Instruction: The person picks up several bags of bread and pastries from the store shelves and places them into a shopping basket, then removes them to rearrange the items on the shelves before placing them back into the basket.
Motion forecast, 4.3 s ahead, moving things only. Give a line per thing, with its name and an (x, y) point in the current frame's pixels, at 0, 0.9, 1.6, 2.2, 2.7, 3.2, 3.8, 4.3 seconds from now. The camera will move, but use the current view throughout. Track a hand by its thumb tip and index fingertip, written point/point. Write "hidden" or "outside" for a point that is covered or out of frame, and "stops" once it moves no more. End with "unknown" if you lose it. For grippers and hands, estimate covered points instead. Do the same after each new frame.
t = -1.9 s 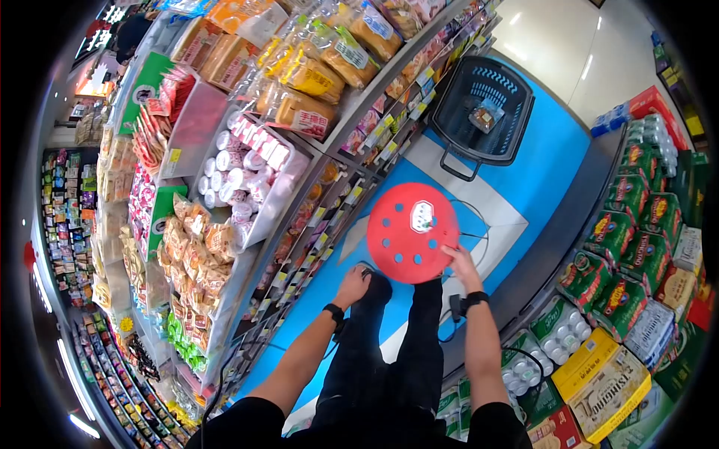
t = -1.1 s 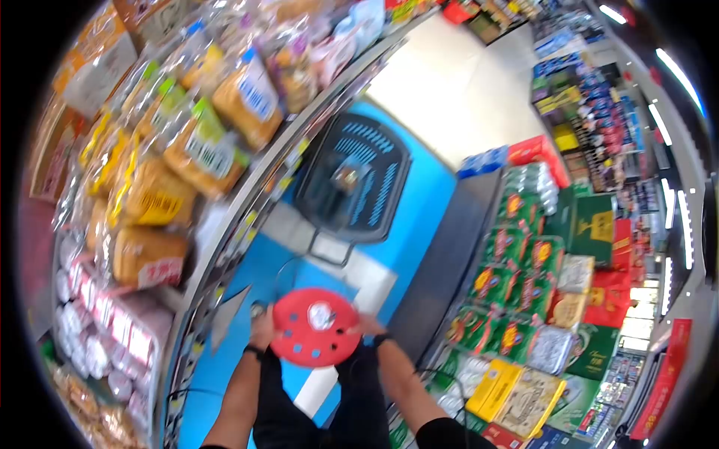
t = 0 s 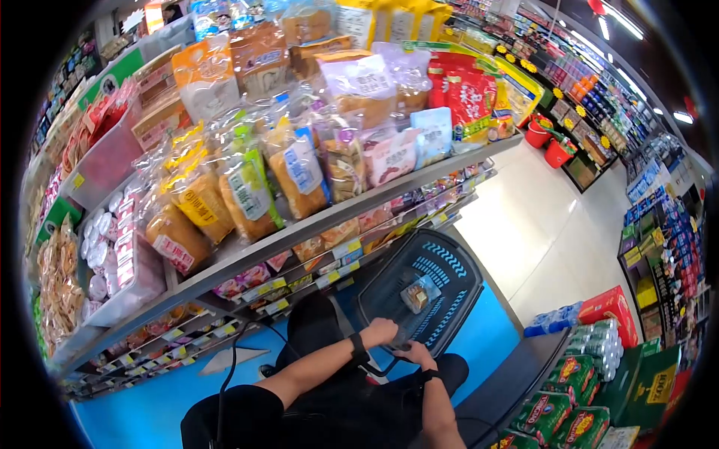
round red stool: (364, 384) (418, 348) stops
black shopping basket: (420, 292) (434, 283) (452, 288) (458, 286) stops
pink pastry pouch: (391, 156) (391, 156) (391, 156) (391, 156) (391, 156) (391, 156) (400, 128) (453, 262)
light blue pastry pouch: (431, 135) (431, 135) (431, 135) (431, 135) (431, 135) (433, 133) (460, 130) (495, 280)
left hand: (390, 337)/(387, 334) (350, 353)/(347, 346) (381, 362)/(377, 359) (380, 392)/(379, 393) (459, 336)/(455, 335) (389, 151)/(377, 127) (376, 106)/(380, 107) (462, 251)/(454, 255)
right hand: (393, 353)/(403, 346) (392, 331)/(403, 327) (404, 311)/(413, 311) (460, 284)/(457, 287) (485, 280)/(481, 282) (442, 148)/(441, 132) (490, 124)/(487, 120) (496, 276)/(496, 276)

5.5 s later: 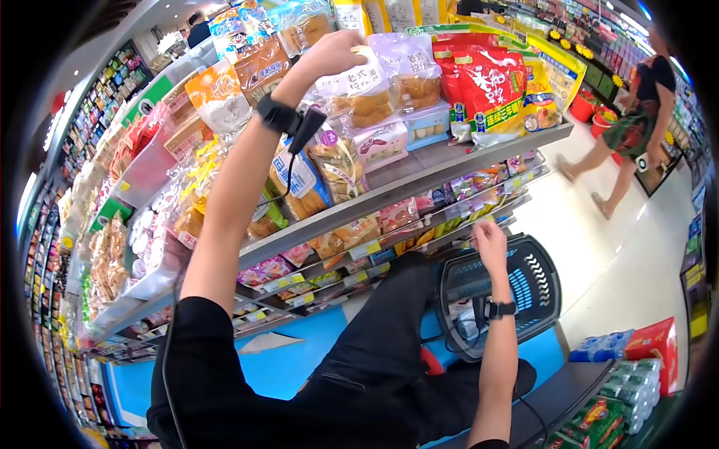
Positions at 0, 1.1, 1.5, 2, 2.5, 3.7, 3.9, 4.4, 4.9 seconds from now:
lavender bread bag: (356, 88) (429, 88) (467, 118) (467, 302) (481, 306) hidden hidden hidden hidden
pink pastry pouch: (380, 144) (380, 144) (380, 144) (380, 144) (380, 144) (479, 242) (477, 262) (476, 314) (476, 314)
left hand: (366, 60)/(363, 45) (404, 59)/(393, 56) (474, 70)/(475, 68) (488, 271)/(497, 267) (415, 120)/(401, 108) (486, 223)/(493, 216) (479, 206)/(486, 193) (332, 53)/(326, 53) (339, 45)/(333, 36)
right hand: (476, 226)/(475, 228) (479, 193)/(478, 195) (522, 165)/(526, 163) (501, 286)/(502, 278) (494, 304)/(497, 303) (504, 240)/(510, 224) (499, 255)/(500, 258) (506, 292)/(508, 295) (513, 279)/(512, 288)

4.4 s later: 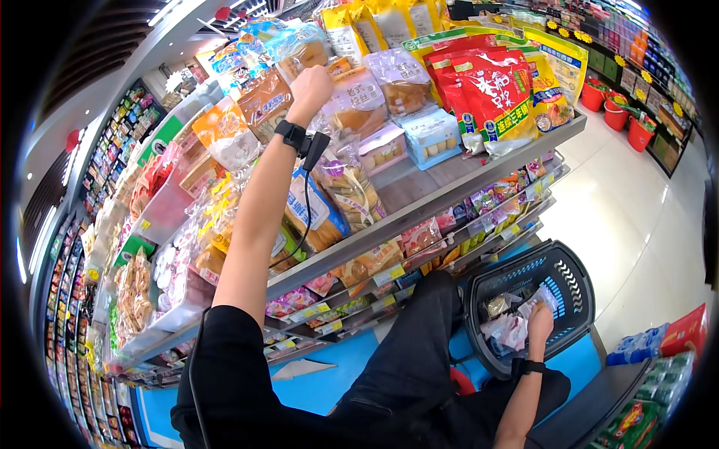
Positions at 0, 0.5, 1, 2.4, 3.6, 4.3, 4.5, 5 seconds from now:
lavender bread bag: (355, 102) (355, 102) (362, 106) (506, 193) (513, 321) stops
lavender bread bag: (399, 81) (399, 81) (399, 81) (399, 81) (409, 86) (404, 75) (388, 70) (520, 326)
left hand: (330, 80)/(324, 80) (334, 71)/(327, 62) (363, 93)/(351, 95) (493, 159)/(502, 146) (403, 74)/(386, 51) (386, 47)/(381, 45) (381, 19)/(370, 13) (528, 292)/(526, 287)
right hand: (536, 304)/(539, 308) (542, 291)/(542, 300) (547, 288)/(544, 300) (519, 280)/(516, 284) (511, 336)/(507, 338) (509, 337)/(505, 338) (506, 336)/(503, 338) (523, 336)/(520, 334)

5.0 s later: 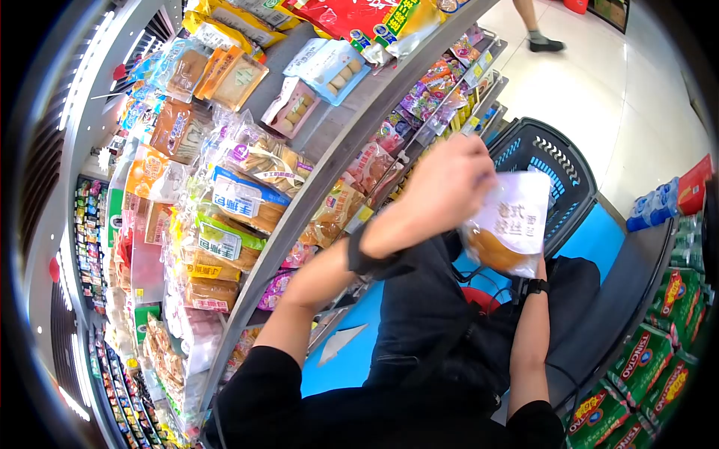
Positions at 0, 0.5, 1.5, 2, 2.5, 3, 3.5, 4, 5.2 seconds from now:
lavender bread bag: (508, 222) (520, 152) (519, 177) (519, 177) (519, 177) hidden hidden hidden hidden
light blue pastry pouch: (336, 72) (336, 72) (336, 72) (338, 68) (329, 47) (533, 162) (505, 179) stops
left hand: (489, 184)/(484, 178) (514, 142)/(512, 139) (408, 241)/(422, 250) (318, 53)/(306, 61) (301, 26)/(294, 29) (518, 119)/(511, 120) (480, 112)/(464, 115) (286, 107)/(288, 101) (182, 42)/(176, 49)
right hand: (528, 227)/(524, 226) (575, 230)/(567, 236) (557, 222)/(551, 231) (556, 225)/(550, 234) (553, 224)/(547, 233) (552, 224)/(547, 233) (544, 223)/(540, 232) (539, 225)/(534, 234) (545, 219)/(540, 226)

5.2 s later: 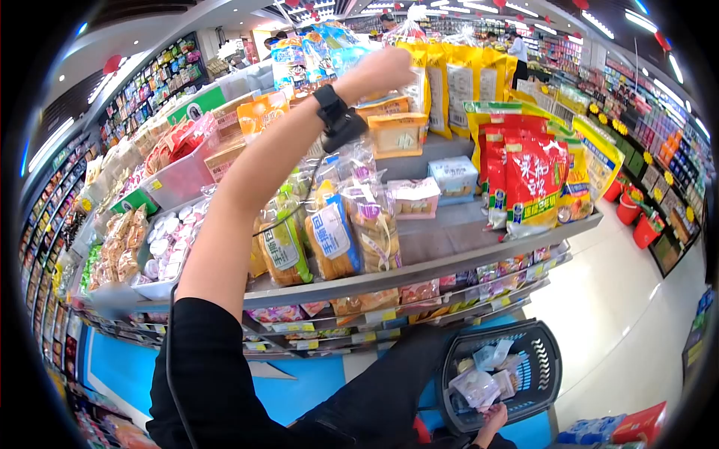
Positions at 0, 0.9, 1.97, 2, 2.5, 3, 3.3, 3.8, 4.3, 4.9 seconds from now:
blue and clear bread bag: hidden (354, 50) (368, 68) (368, 66) (437, 135) (479, 390) (488, 377) (523, 377) stops
left hand: (415, 78)/(401, 74) (332, 43)/(327, 40) (357, 60)/(345, 61) (357, 56)/(346, 58) (426, 48)/(420, 42) (499, 382)/(498, 375) (513, 370)/(520, 365) (494, 349)/(493, 342) (492, 361)/(494, 355) (480, 364)/(480, 361)
right hand: (504, 402)/(497, 404) (506, 435)/(507, 433) (523, 426)/(519, 423) (525, 425)/(520, 424) (546, 387)/(542, 384) (504, 414)/(530, 395) (511, 398)/(518, 391) (523, 393)/(534, 395) (474, 396)/(478, 393) (483, 393)/(492, 401)

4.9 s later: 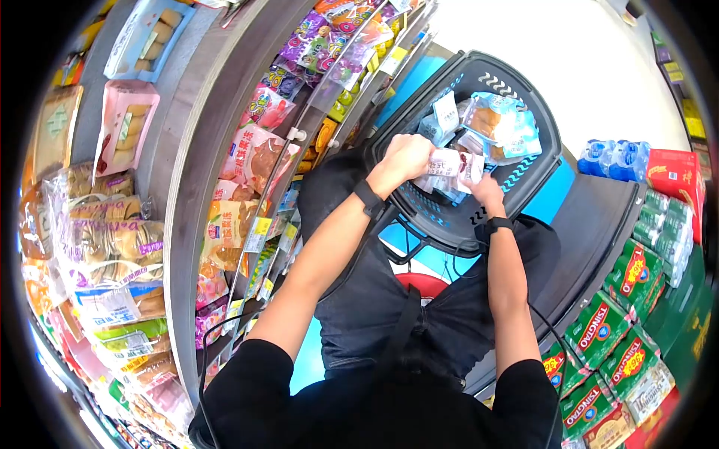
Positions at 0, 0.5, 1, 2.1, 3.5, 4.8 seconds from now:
pink pastry pouch: (470, 169) (485, 125) (64, 251) (104, 168) (93, 195) (93, 195)
lavender bread bag: (440, 167) (446, 155) (446, 153) (241, 223) hidden hidden
left hand: (430, 165)/(428, 160) (419, 165)/(416, 160) (411, 164)/(413, 161) (172, 268)/(163, 266) unknown
right hand: (464, 178)/(484, 178) (523, 145)/(514, 119) unknown

